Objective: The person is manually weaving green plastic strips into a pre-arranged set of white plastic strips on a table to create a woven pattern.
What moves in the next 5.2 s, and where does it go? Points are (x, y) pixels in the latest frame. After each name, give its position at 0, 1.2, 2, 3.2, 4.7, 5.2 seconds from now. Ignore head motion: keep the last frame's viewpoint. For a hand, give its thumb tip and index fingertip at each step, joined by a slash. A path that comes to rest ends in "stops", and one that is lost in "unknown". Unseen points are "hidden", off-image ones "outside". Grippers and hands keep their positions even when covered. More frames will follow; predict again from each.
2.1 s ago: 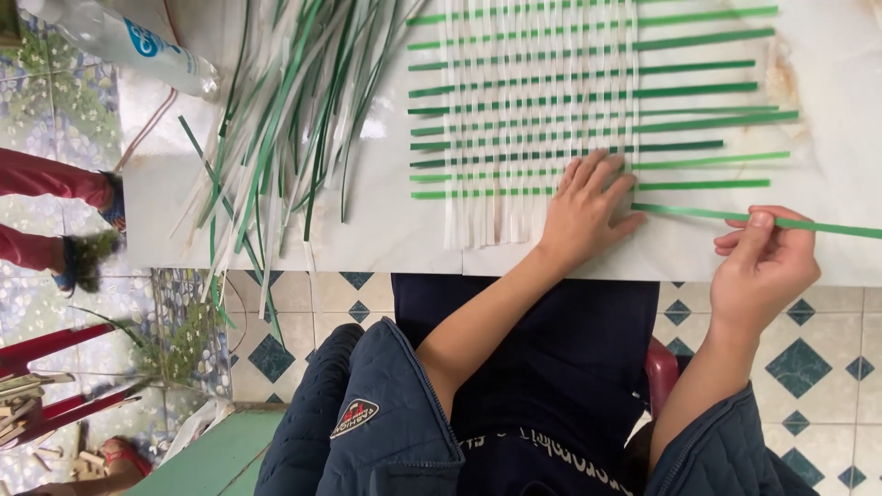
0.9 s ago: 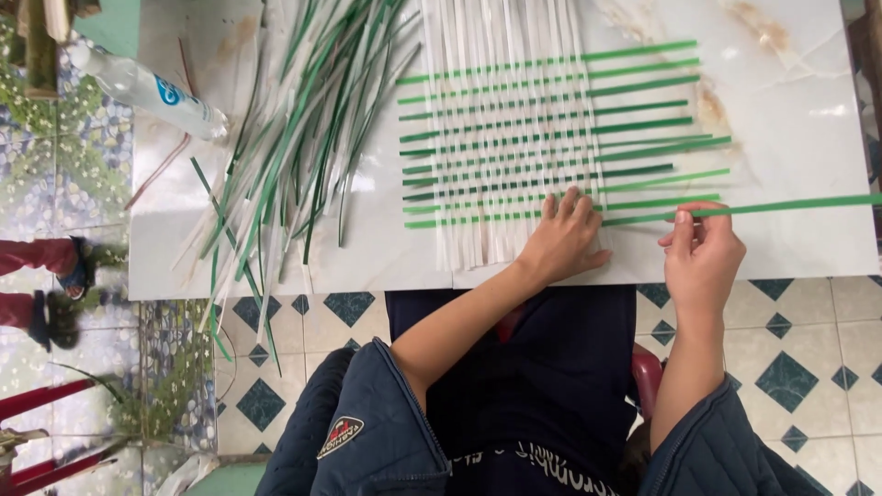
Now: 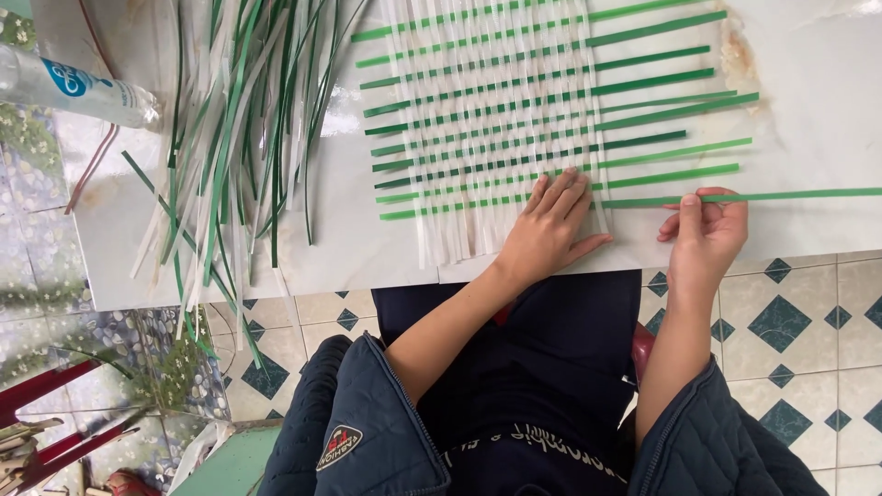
long green plastic strip: (758, 197) (752, 195) (747, 203) (738, 205) (724, 211) (724, 211)
left hand: (610, 235)/(590, 189) (590, 233)/(573, 226) (578, 245)/(577, 211) (555, 245)/(568, 195) (546, 243)/(556, 205) (553, 246)/(555, 213)
right hand: (691, 194)/(699, 195) (691, 194)/(707, 192) (677, 199)/(693, 201) (659, 201)/(680, 202) (650, 206)/(675, 201) (650, 206)/(674, 201)

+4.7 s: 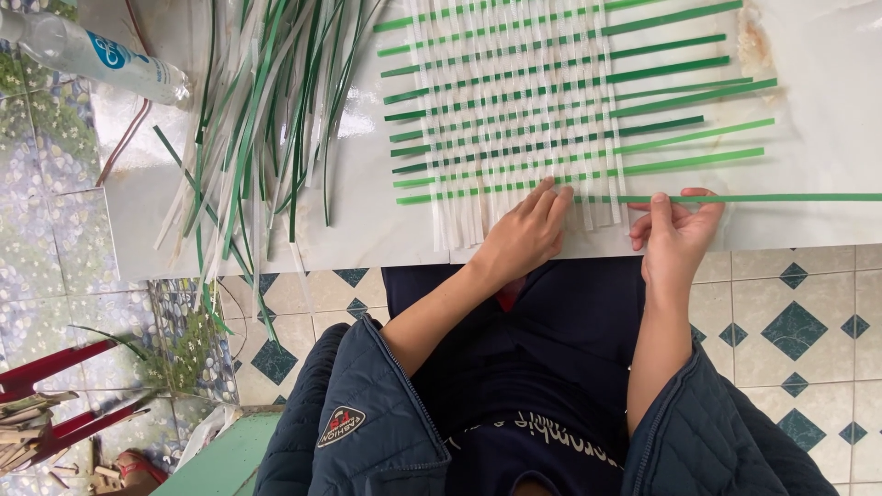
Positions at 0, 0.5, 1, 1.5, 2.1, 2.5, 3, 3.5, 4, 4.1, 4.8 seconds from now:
left hand: (558, 228)/(569, 189) (565, 231)/(568, 197) (570, 223)/(565, 193) (570, 230)/(564, 192) (549, 240)/(564, 190) (551, 242)/(563, 201) (551, 232)/(549, 200) (555, 231)/(543, 203) (556, 230)/(544, 202) (556, 230)/(544, 202) (534, 235)/(549, 198)
right hand: (663, 194)/(688, 189) (663, 194)/(688, 189) (655, 194)/(678, 190) (645, 193)/(662, 192) (652, 192)/(668, 193) (651, 192)/(666, 193) (647, 193)/(664, 193) (639, 196)/(678, 192) (668, 193)/(677, 193) (665, 193)/(672, 194) (661, 190)/(667, 194)

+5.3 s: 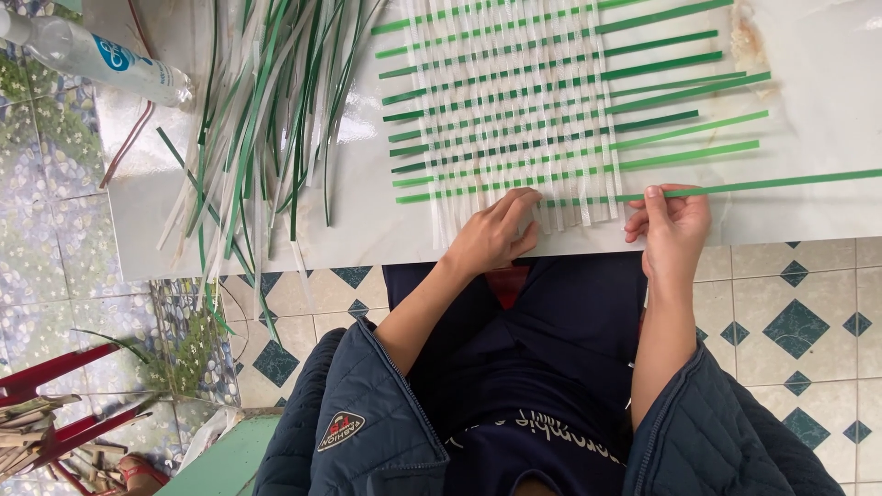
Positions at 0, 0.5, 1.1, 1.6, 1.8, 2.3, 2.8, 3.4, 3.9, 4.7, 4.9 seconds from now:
left hand: (530, 223)/(537, 197) (532, 225)/(537, 192) (527, 230)/(529, 184) (527, 223)/(528, 199) (529, 228)/(529, 197) (510, 233)/(524, 194) (510, 219)/(518, 202) (513, 231)/(517, 188) (513, 225)/(516, 201) (511, 229)/(512, 213) (504, 221)/(509, 214)
right hand: (655, 186)/(668, 186) (636, 186)/(665, 189) (665, 185)/(675, 185) (659, 187)/(682, 186) (652, 186)/(679, 187) stops

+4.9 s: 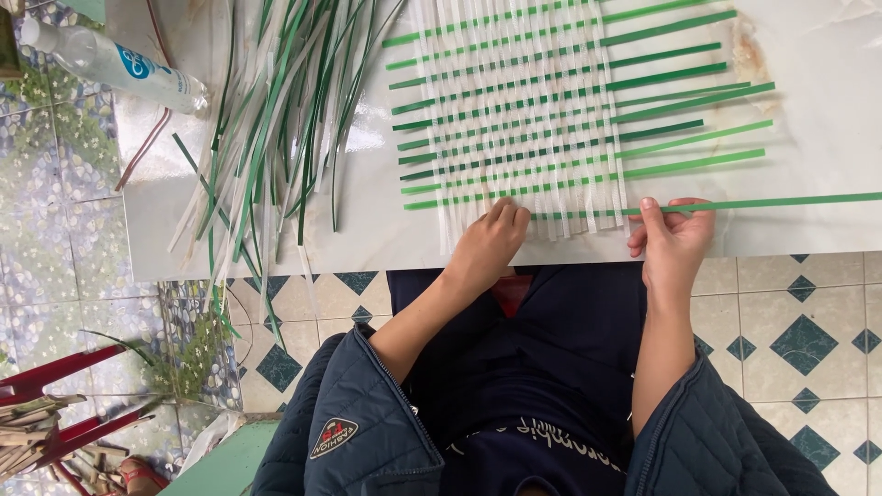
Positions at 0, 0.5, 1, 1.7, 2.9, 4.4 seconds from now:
left hand: (509, 229)/(513, 222) (508, 226)/(515, 229) (507, 230)/(514, 223) (505, 218)/(512, 211) (513, 223)/(525, 228) (519, 225)/(525, 237)

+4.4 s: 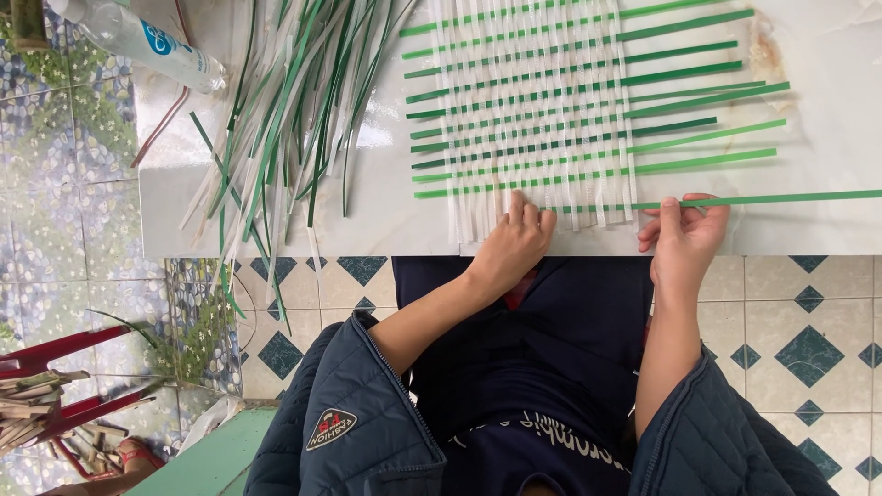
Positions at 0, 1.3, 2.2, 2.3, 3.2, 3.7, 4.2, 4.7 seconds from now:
left hand: (528, 216)/(534, 228) (528, 232)/(518, 218) (511, 218)/(520, 220) (516, 221)/(520, 223) (528, 232)/(519, 221) (507, 231)/(517, 235) (519, 248)/(518, 234) (530, 234)/(511, 237)

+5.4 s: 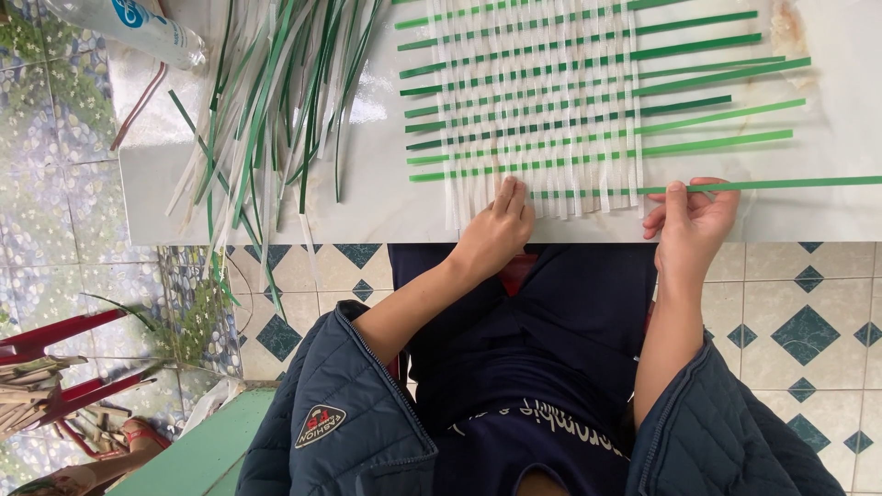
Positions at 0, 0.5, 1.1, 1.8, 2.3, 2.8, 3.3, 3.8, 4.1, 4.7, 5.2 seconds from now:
left hand: (507, 207)/(519, 209) (507, 209)/(516, 217) (514, 204)/(522, 213) (513, 203)/(514, 221) (518, 207)/(525, 218) (539, 232)/(530, 197) (529, 239)/(532, 197) (513, 218)/(529, 202) (517, 218)/(527, 204) (530, 238)/(529, 199) (530, 218)/(526, 201)

